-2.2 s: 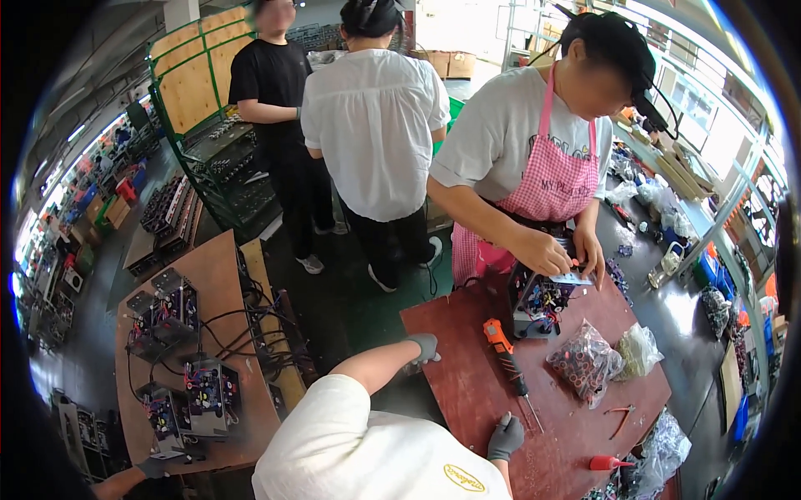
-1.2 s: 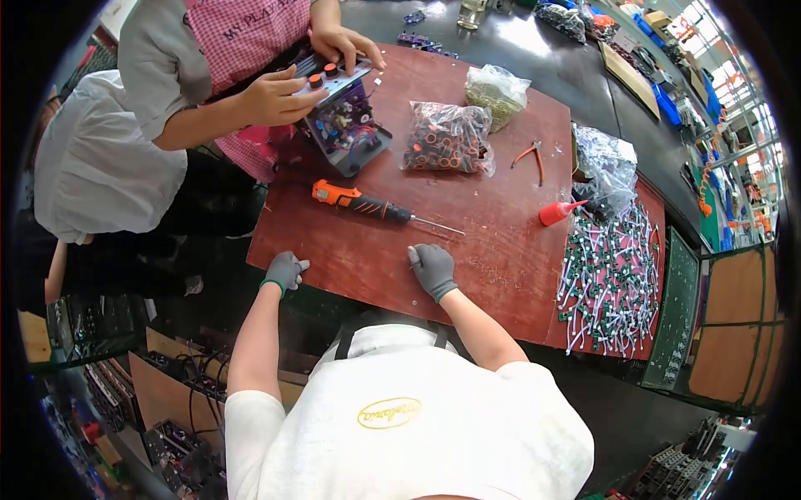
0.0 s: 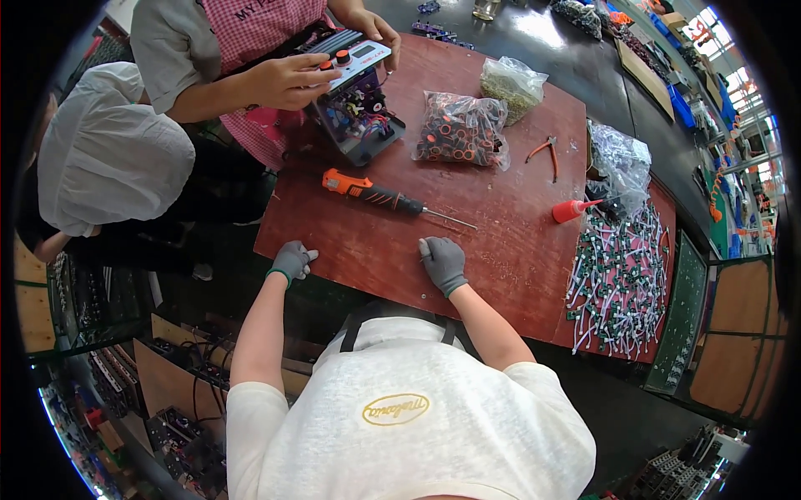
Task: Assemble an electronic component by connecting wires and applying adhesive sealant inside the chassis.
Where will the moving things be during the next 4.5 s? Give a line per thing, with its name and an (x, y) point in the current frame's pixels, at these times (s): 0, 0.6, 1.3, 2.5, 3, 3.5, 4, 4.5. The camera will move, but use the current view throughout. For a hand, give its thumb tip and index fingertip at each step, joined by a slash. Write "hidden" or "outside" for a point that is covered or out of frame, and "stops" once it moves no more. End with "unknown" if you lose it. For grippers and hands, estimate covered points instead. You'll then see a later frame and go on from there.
open metal chassis with circuit board: (354, 107) (354, 107) (354, 107) (398, 108) (397, 108) (394, 108) (396, 114) (394, 119)
orange and black electric screwdriver: (373, 195) (373, 195) (373, 195) (384, 191) (330, 204) (234, 126) (369, 127) (369, 127)
left hand: (315, 250)/(307, 257) (315, 251)/(308, 256) (292, 213)/(289, 211) (351, 200)/(355, 176) (298, 216)/(299, 192) (250, 158)/(248, 129) (343, 57)/(343, 71) (310, 76)/(330, 77)
right hand: (422, 242)/(426, 244) (422, 242)/(428, 247) (414, 154)/(420, 148) (449, 73)/(440, 92) (435, 77)/(438, 90) (429, 80)/(424, 101) (432, 90)/(425, 106) (448, 83)/(446, 98)

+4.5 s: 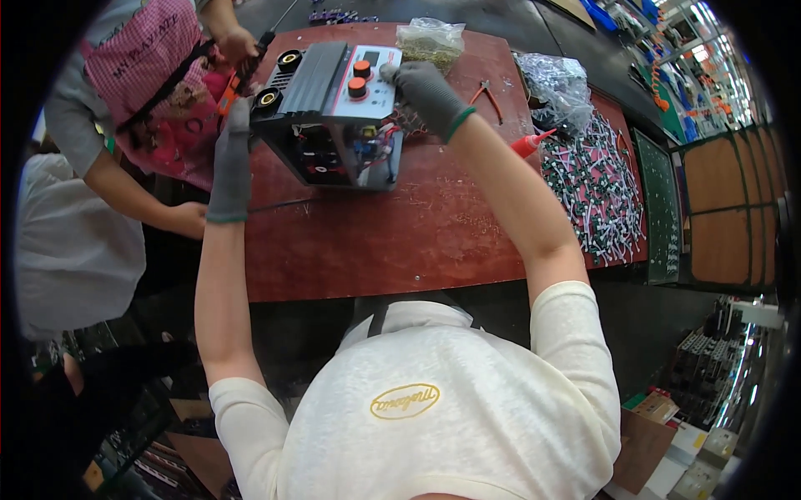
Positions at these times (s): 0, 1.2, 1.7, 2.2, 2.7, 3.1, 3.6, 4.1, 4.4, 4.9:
open metal chassis with circuit board: (330, 117) (429, 215) (456, 222) (464, 224) (470, 199) (473, 200) (450, 197) stops
left hand: (234, 105)/(253, 99) (369, 272)/(360, 259) (405, 198)/(399, 178) (403, 210)/(397, 195) (424, 285)/(422, 258) (378, 222)/(374, 204) (416, 301)/(408, 292) (411, 267)/(411, 257) (397, 193)/(410, 166) (410, 193)/(414, 177)
right hand: (378, 64)/(380, 80) (467, 292)/(468, 285) (522, 274)/(521, 268) (521, 261)/(533, 241) (531, 162)/(526, 149) (552, 189)/(547, 181) (497, 132)/(490, 128) (502, 153)/(493, 158) (483, 159)/(470, 166) (470, 147)/(464, 146)

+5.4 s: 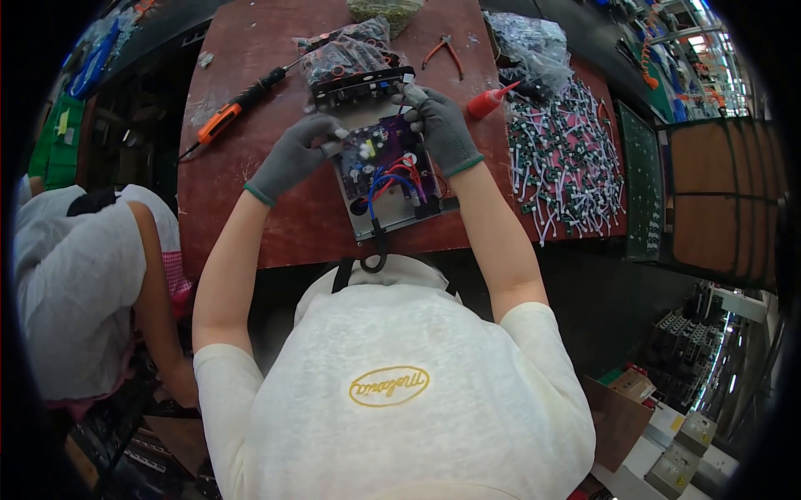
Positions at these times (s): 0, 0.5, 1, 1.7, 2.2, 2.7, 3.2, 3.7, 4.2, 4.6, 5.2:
left hand: (337, 146)/(342, 133) (318, 122)/(322, 116) (328, 160)/(331, 136) (367, 93)/(372, 53) (384, 99)/(392, 68) (383, 99)/(394, 70) (315, 101)/(318, 75) (290, 133)/(294, 119) (350, 136)/(355, 124) (334, 121)/(338, 115) (330, 134)/(334, 114)
right hand: (410, 90)/(402, 91) (413, 98)/(418, 109) (405, 101)/(419, 108) (400, 103)/(414, 107) (396, 104)/(409, 108) (395, 100)/(408, 106) (408, 136)/(409, 130) (368, 134)/(373, 124) (357, 114)/(357, 112) (353, 185)/(347, 148) (385, 103)/(378, 97)

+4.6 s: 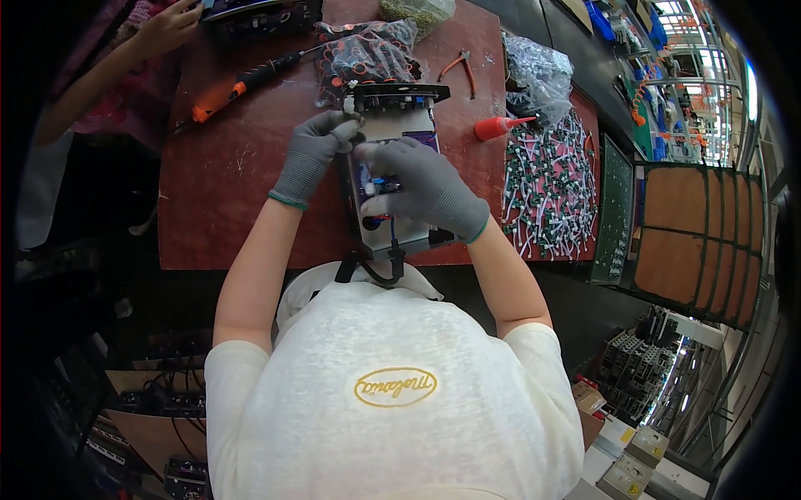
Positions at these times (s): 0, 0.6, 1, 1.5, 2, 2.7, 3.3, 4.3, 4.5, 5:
left hand: (355, 123)/(358, 117) (350, 137)/(358, 116) (365, 135)/(368, 123) (349, 110)/(338, 86) (367, 108)/(378, 77) (368, 106)/(382, 79) (383, 110)/(387, 79) (375, 111)/(361, 80) (364, 131)/(352, 112) (366, 132)/(367, 117)
right hand: (372, 199)/(371, 158) (415, 117)/(407, 109) (408, 118)/(402, 115) (409, 123)/(418, 128) (409, 123)/(417, 128) (412, 127)/(422, 129) (407, 121)/(416, 126) (417, 115)/(435, 83) (391, 130)/(390, 102) (397, 102)/(390, 102)

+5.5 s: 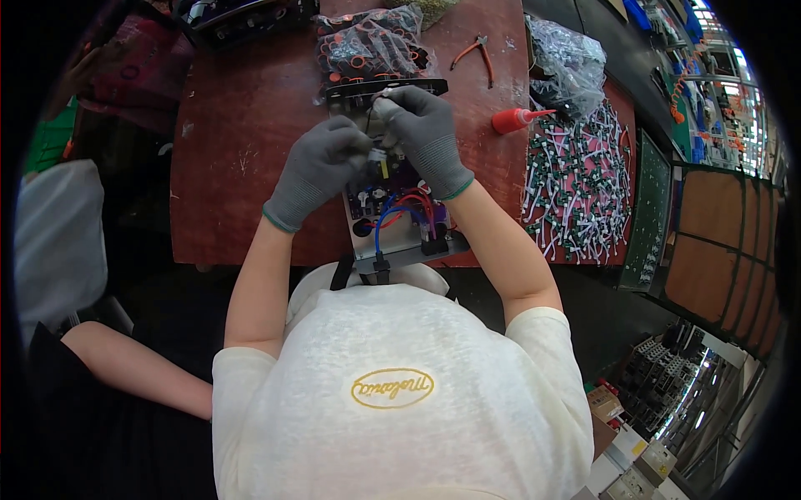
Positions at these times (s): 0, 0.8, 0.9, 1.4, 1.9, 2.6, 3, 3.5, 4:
open metal chassis with circuit board: (393, 172) (392, 173) (392, 173) (388, 170) (399, 174) (390, 186) stops
left hand: (359, 151)/(362, 142) (337, 120)/(330, 112) (333, 120)/(327, 106) (327, 134)/(324, 122) (341, 151)/(342, 143) (326, 162)/(320, 155) (350, 142)/(353, 117) (358, 140)/(358, 123) (364, 120)/(355, 92)
right hand: (386, 102)/(381, 100) (402, 116)/(412, 121) (400, 114)/(411, 119) (398, 114)/(400, 119) (417, 124)/(406, 121) (382, 129)/(373, 128) (372, 146)/(367, 152) (379, 140)/(380, 133) (382, 125)/(379, 134)

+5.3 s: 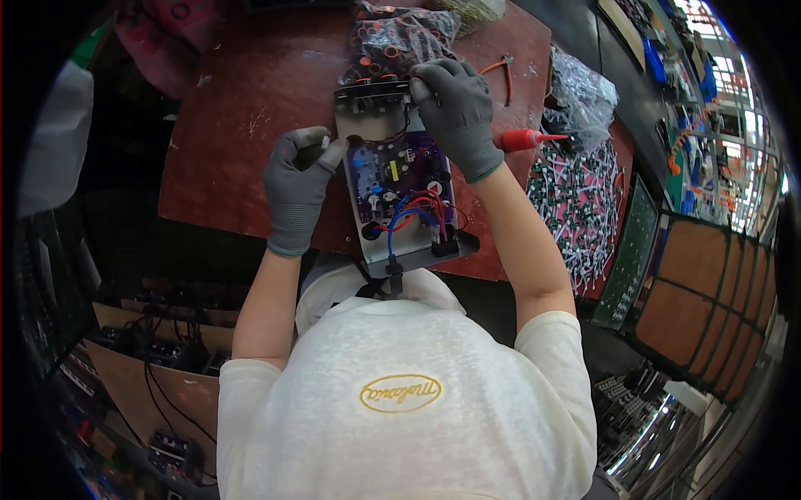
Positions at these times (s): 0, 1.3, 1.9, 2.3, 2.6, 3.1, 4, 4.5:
left hand: (334, 146)/(324, 134) (347, 132)/(334, 137) (344, 134)/(334, 139) (348, 129)/(336, 136) (349, 130)/(337, 134) (359, 131)/(343, 132) (398, 131)/(379, 131) (386, 133)/(375, 133)
right hand: (416, 82)/(418, 69) (408, 88)/(408, 76) (408, 87)/(409, 77) (408, 87)/(407, 80) (377, 89)/(371, 83) (442, 72)/(437, 75) (417, 127)/(422, 136) (484, 134)/(484, 123)

